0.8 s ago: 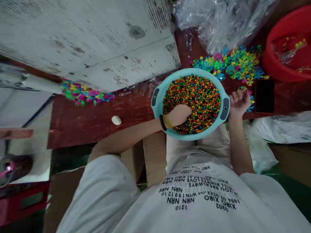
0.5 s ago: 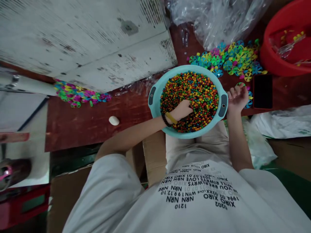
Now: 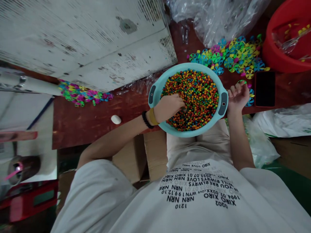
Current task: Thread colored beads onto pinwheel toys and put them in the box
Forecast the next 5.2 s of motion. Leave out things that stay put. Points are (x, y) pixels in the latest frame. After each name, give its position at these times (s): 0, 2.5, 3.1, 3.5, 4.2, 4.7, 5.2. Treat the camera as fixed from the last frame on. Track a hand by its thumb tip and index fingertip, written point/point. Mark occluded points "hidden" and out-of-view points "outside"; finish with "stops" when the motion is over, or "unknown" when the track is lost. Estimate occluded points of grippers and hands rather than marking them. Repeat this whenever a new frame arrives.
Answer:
clear plastic bead tube: (184, 108) hidden hidden hidden hidden hidden (198, 96)
right hand: (247, 83)/(243, 84) (247, 77)/(244, 77) (246, 77)/(243, 80) (246, 77)/(246, 81) (245, 73)/(236, 79) (226, 69)/(228, 64) (229, 59)/(231, 62)

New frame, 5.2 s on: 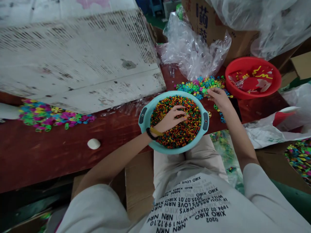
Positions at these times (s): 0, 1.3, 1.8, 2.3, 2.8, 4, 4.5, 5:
green pinwheel with pink cap: (206, 93) (182, 100) (157, 92) (152, 95) (149, 105) (129, 189) hidden hidden
clear plastic bead tube: (186, 116) hidden (169, 103) (170, 110) (164, 126) (165, 179) hidden hidden
right hand: (205, 90)/(208, 92) (179, 100)/(182, 98) (166, 116)/(169, 106) (164, 118)/(167, 109) (166, 128)/(164, 130) (167, 174)/(157, 177) (191, 152)/(192, 163) unknown

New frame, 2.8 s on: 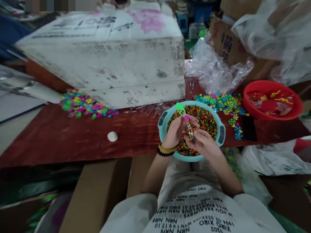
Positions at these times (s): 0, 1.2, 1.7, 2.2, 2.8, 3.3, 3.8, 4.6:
green pinwheel with pink cap: (181, 109) (156, 182) hidden hidden hidden hidden hidden hidden
clear plastic bead tube: (190, 131) (187, 181) hidden hidden hidden hidden hidden hidden
left hand: (182, 117)/(191, 125) (174, 184)/(182, 189) unknown
right hand: (194, 132)/(188, 134) (192, 176)/(178, 177) (211, 161)/(210, 173) unknown

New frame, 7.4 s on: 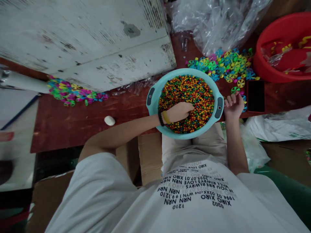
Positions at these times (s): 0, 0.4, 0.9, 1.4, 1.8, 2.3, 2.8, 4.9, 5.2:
yellow pinwheel with pink cap: hidden (238, 78) (233, 74) (191, 80) (188, 74) (151, 74) (120, 106) (141, 137) (137, 181)
clear plastic bead tube: hidden (183, 104) (189, 106) (187, 95) (180, 94) (168, 91) (156, 130) (157, 145) (147, 185)
left hand: (189, 112)/(192, 115) (184, 106)/(183, 108) (192, 108)/(193, 107) (186, 94)/(189, 92) (186, 92)/(189, 88) (157, 82)/(169, 85) (115, 120)/(145, 116) (121, 160)/(160, 146) (124, 199)/(162, 173)
right hand: (239, 93)/(235, 96) (234, 79)/(233, 80) (230, 77)/(229, 77) (190, 88)/(190, 87) (186, 83)/(185, 83) (174, 101)/(174, 84) (166, 124)/(168, 143) (169, 150)/(171, 146) unknown

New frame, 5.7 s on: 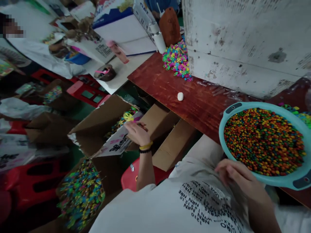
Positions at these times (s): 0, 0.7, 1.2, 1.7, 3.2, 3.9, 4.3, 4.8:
clear plastic bead tube: hidden hidden hidden hidden (277, 133) (273, 145) (271, 140) (268, 132)
left hand: (121, 127)/(136, 126) (216, 96)/(215, 94) (250, 133)/(244, 134) (265, 136)/(262, 136) (286, 141)/(279, 137) (274, 150)/(273, 149) (252, 138)/(246, 139) (275, 139)/(272, 136)
right hand: (225, 168)/(216, 174) outside outside outside outside outside outside outside

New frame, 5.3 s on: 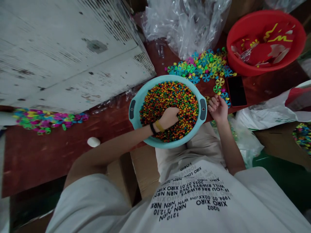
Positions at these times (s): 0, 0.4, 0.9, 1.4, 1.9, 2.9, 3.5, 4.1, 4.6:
yellow pinwheel with green cap: hidden hidden (208, 100) (206, 98) (202, 94) (189, 100) (176, 107) (190, 104) (176, 105)
clear plastic bead tube: (171, 106) (173, 106) (177, 106) (174, 105) (170, 104) (177, 113) (167, 111) (165, 105) (166, 109)
left hand: (176, 115)/(178, 117) (168, 111)/(169, 112) (180, 108)/(182, 106) (178, 117)/(179, 117) (168, 102)/(174, 101) (177, 115)/(184, 112) (168, 105)/(173, 104) (166, 106)/(169, 101) (170, 109)/(172, 110)
right hand: (217, 94)/(218, 99) (217, 94)/(218, 99) (211, 97)/(209, 99) (205, 103)/(204, 102) (199, 97)/(197, 97) (191, 100)/(186, 101) (180, 105)/(176, 111) (189, 105)/(187, 107) (177, 103)/(179, 109)

